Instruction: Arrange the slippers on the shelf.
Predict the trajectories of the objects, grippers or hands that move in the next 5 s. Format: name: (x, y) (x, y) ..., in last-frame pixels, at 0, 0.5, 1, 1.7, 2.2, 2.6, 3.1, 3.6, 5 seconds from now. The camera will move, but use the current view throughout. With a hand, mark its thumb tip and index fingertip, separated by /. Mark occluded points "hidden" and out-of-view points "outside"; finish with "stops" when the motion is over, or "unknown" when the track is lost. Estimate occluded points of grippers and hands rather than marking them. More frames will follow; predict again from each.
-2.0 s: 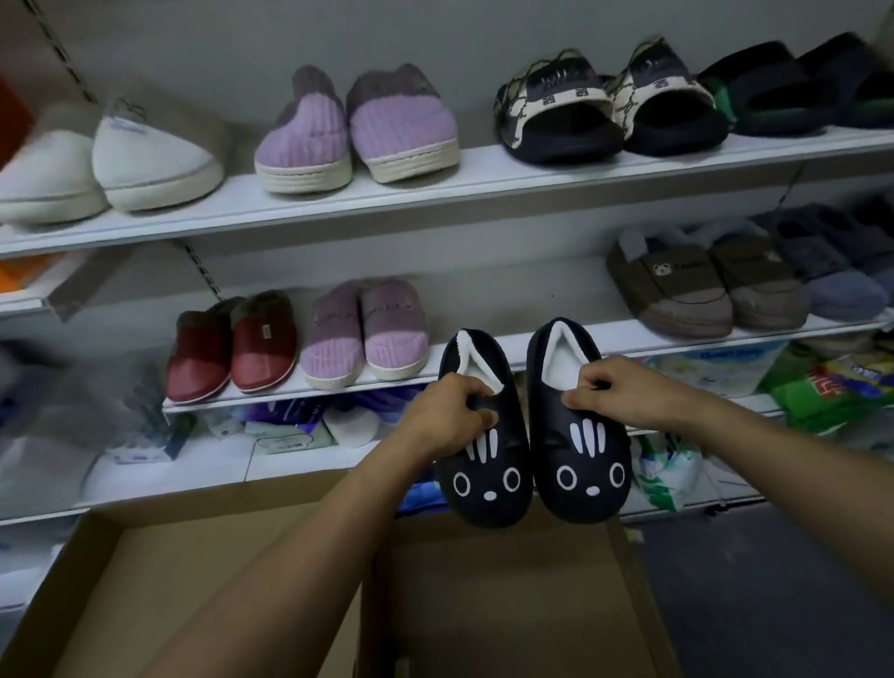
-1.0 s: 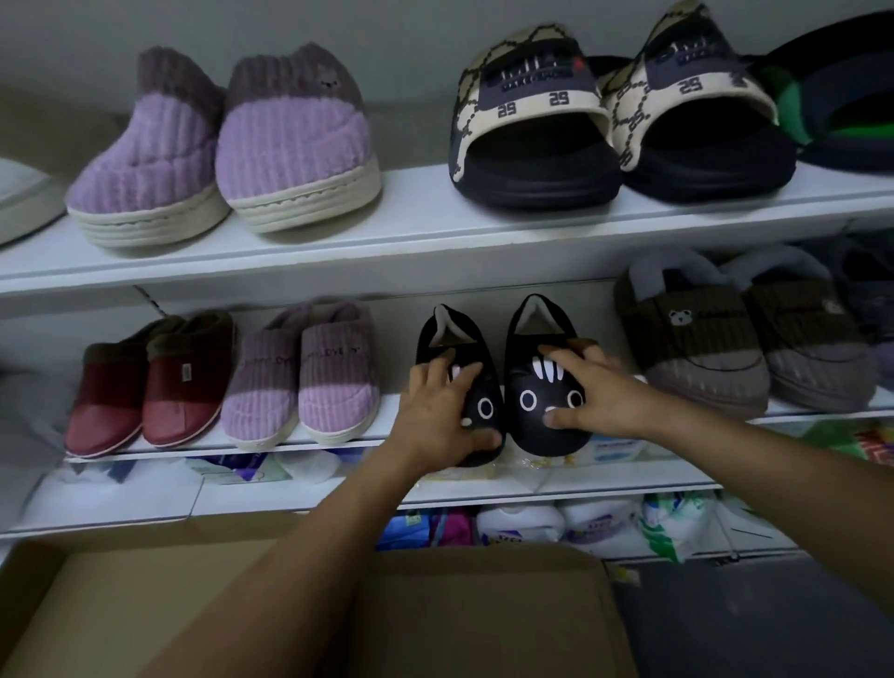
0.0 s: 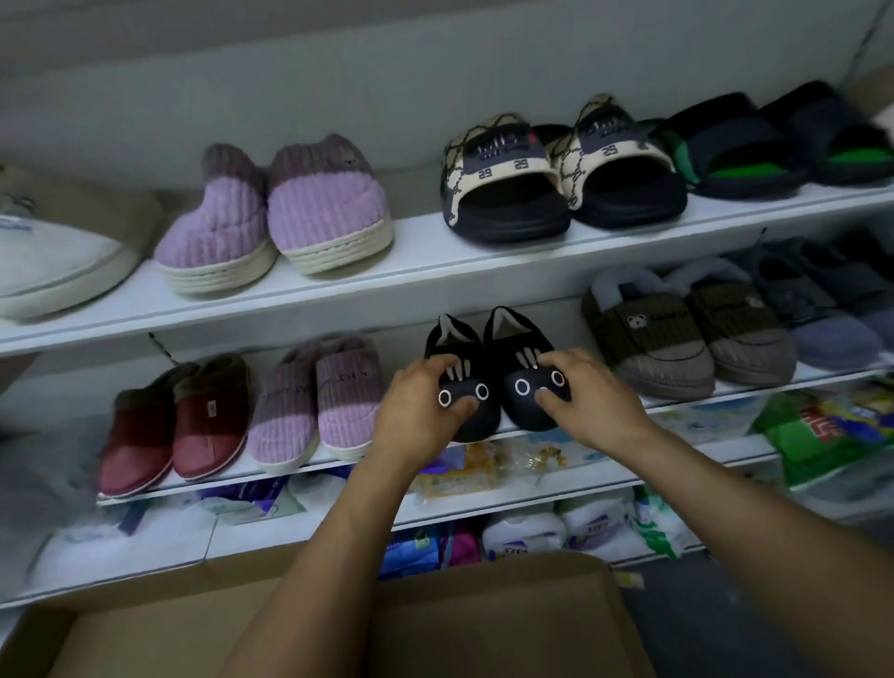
black cat-face slipper: (462, 377) (679, 414) outside hidden hidden hidden hidden hidden hidden
black cat-face slipper: (525, 369) (550, 381) (550, 381) hidden hidden hidden hidden hidden hidden
left hand: (473, 400)/(455, 354) (719, 351)/(716, 257) unknown
right hand: (538, 392)/(539, 357) outside unknown

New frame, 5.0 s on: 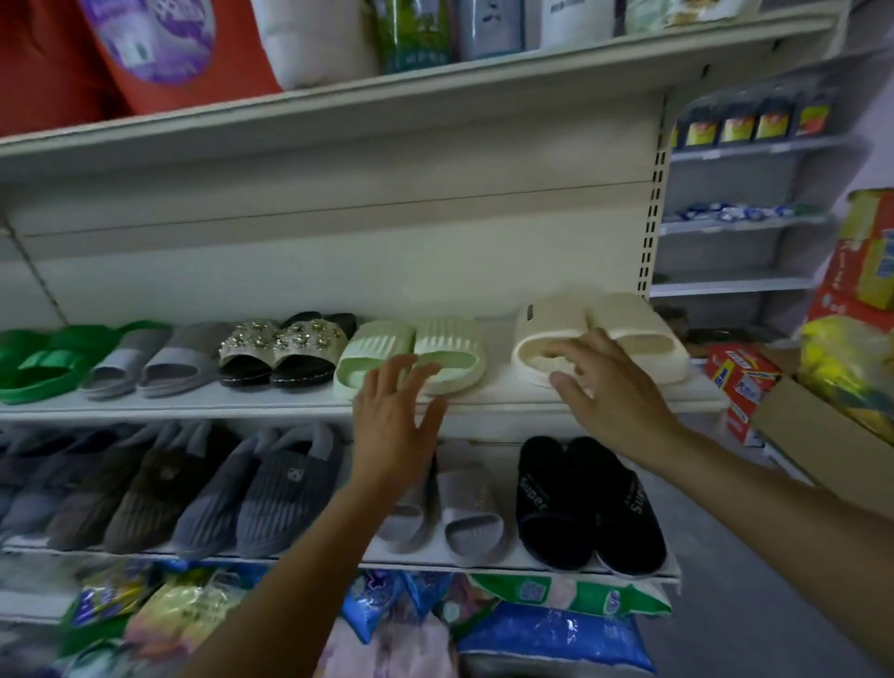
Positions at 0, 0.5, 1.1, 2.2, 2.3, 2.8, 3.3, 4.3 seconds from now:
pale green slide: (373, 356) (381, 353) (390, 351) stops
left hand: (441, 398)/(436, 368) (367, 393)/(372, 383) (385, 385)/(388, 378) (220, 392)/(221, 365) (219, 390)/(222, 360) (234, 384)/(247, 370) (226, 384)/(238, 375) (90, 389)/(103, 385)
right hand: (552, 376)/(542, 352) (438, 391)/(448, 383) (456, 390)/(458, 388) (288, 388)/(288, 371) (273, 387)/(277, 366) (288, 390)/(298, 371) (287, 386)/(293, 371) (161, 390)/(158, 370)

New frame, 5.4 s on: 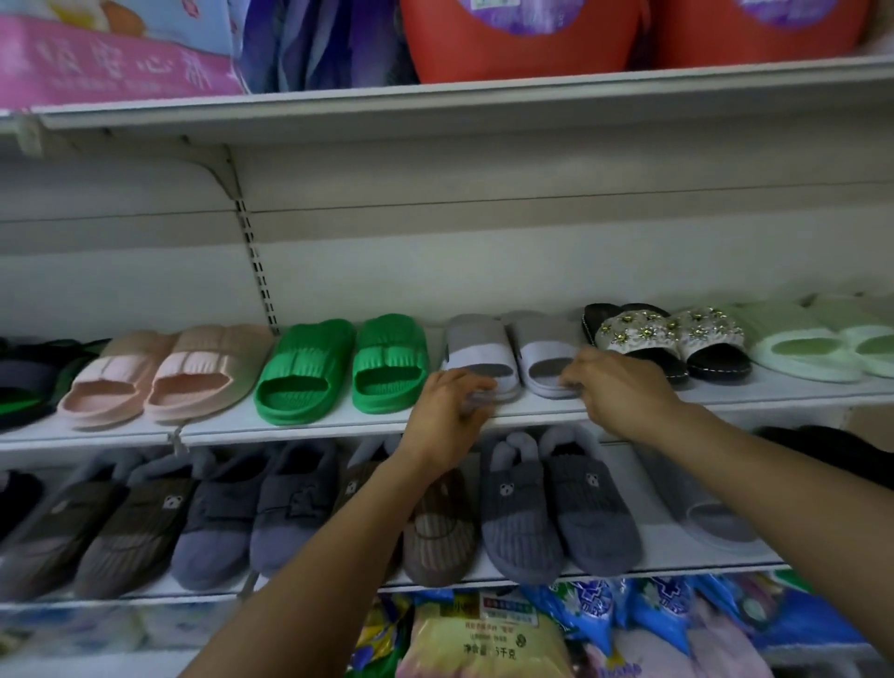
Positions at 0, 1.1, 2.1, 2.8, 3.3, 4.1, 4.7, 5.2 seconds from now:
pale pink slide: (116, 379) (116, 379) (116, 379) (116, 379) (116, 379) (131, 372) (141, 374) (156, 370)
left hand: (489, 410)/(494, 387) (298, 413)/(309, 403) (298, 408)/(305, 394) (292, 407)/(303, 393) (141, 414)/(163, 389) (83, 418)/(86, 412) (70, 427)/(88, 402) outside
right hand: (588, 389)/(559, 377) (367, 398)/(370, 383) (369, 405)/(370, 395) (370, 404)/(369, 392) (250, 396)/(253, 356) (159, 416)/(171, 398) (162, 408)/(169, 386) outside

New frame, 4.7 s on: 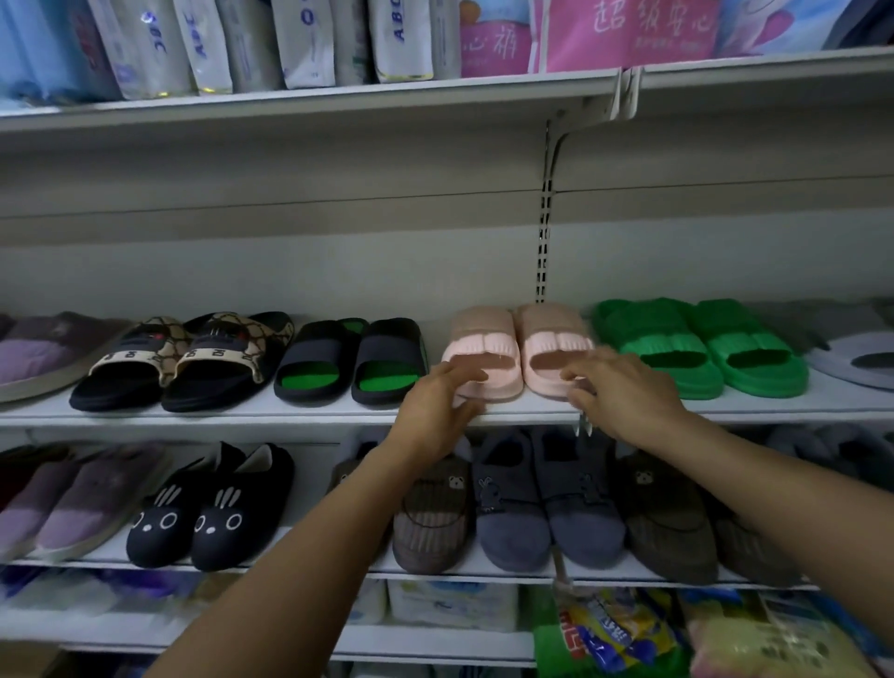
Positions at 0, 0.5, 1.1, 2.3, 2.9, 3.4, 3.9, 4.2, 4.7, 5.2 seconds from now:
black slide with green insole: (317, 361) (312, 359) (318, 355) (342, 354) (342, 354) (342, 354) (342, 354) (342, 354) (342, 354) hidden
black slide with green insole: (390, 361) (386, 361) (377, 354) (360, 357) (360, 357) (360, 357) hidden hidden hidden hidden
beige patterned black slide: (130, 365) (130, 365) (130, 365) (140, 360) (154, 353) (165, 350) stops
beige patterned black slide: (223, 362) (223, 362) (223, 362) (215, 360) (200, 356) (191, 354) stops
left hand: (481, 402)/(486, 378) (313, 402)/(316, 377) (289, 391)/(299, 383) (95, 408)/(112, 387) (97, 403)/(112, 382) (49, 410)/(70, 370) outside outside outside outside
right hand: (573, 386)/(560, 365) (392, 400)/(386, 374) (371, 393)/(370, 381) (191, 408)/(190, 387) (175, 406)/(179, 388) (130, 391)/(149, 371) outside/(6, 356) outside outside outside

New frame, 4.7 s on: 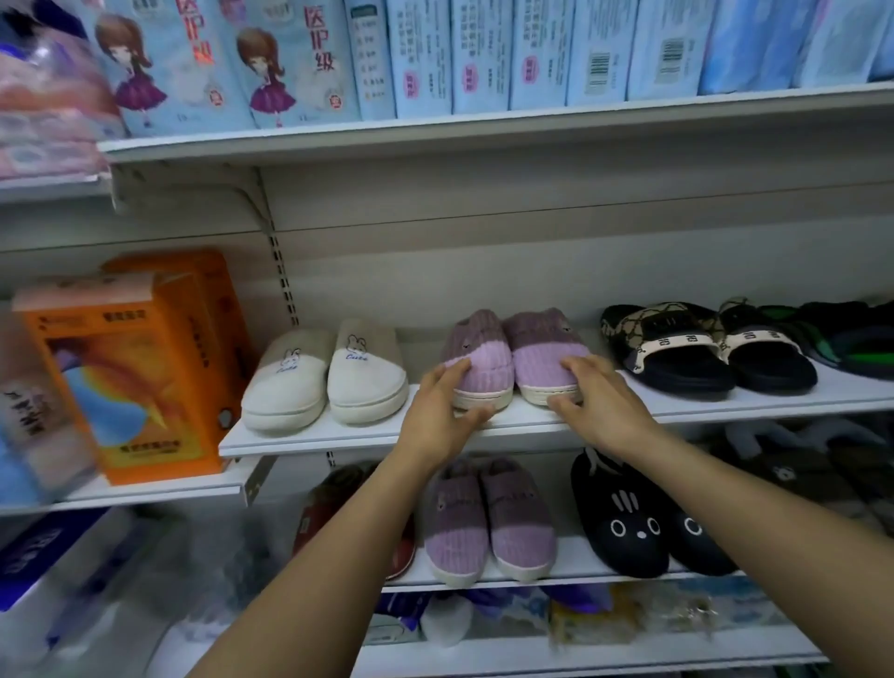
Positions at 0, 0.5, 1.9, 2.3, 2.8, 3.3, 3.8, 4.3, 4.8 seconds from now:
left hand: (490, 405)/(467, 358) (297, 416)/(277, 377) (306, 561)/(295, 519) (317, 581)/(297, 536) (335, 568)/(320, 525) (468, 584)/(442, 525) (470, 579)/(445, 524) (504, 575)/(479, 524) (655, 583)/(625, 519)
right hand: (554, 397)/(566, 359) (387, 419)/(373, 374) (394, 534)/(380, 496) (378, 580)/(386, 526) (397, 593)/(390, 543) (536, 592)/(527, 538) (535, 560)/(516, 532) (590, 598)/(560, 562) (728, 572)/(722, 512)

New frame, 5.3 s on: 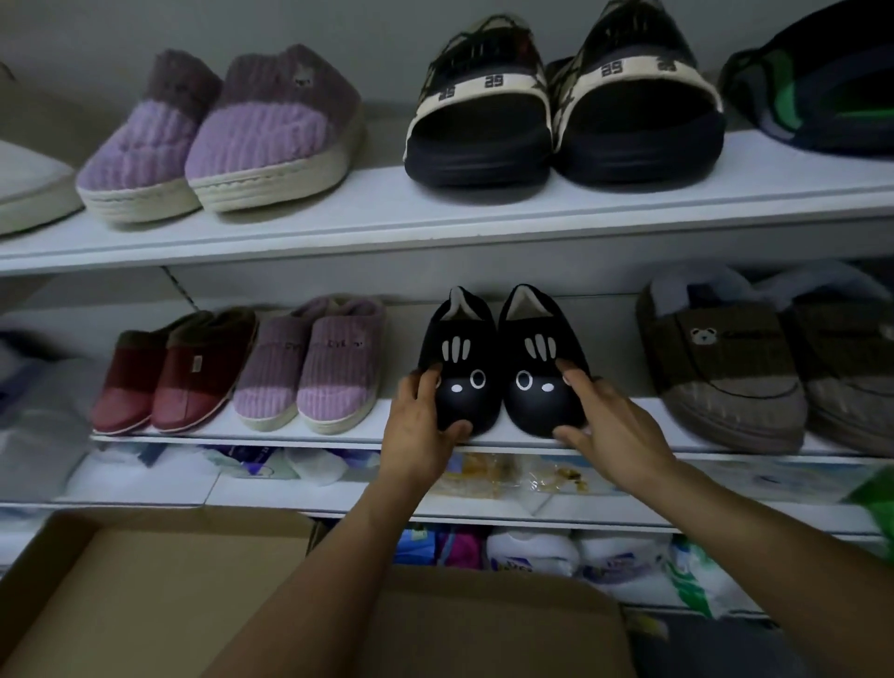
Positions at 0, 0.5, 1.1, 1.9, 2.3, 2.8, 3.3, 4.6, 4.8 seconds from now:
brown bear slipper: (718, 358) (718, 358) (718, 358) (715, 353) (683, 347) stops
brown bear slipper: (838, 356) (838, 356) (838, 356) (835, 356) (791, 347) stops
left hand: (467, 427)/(439, 367) (476, 427)/(450, 367) (677, 478)/(659, 423) (792, 434)/(712, 366) (744, 421)/(674, 362) (827, 450)/(781, 392) outside outside outside
right hand: (554, 427)/(562, 357) (579, 427)/(569, 361) (823, 473)/(792, 422) (889, 451)/(857, 357) (843, 433)/(816, 353) outside outside outside outside

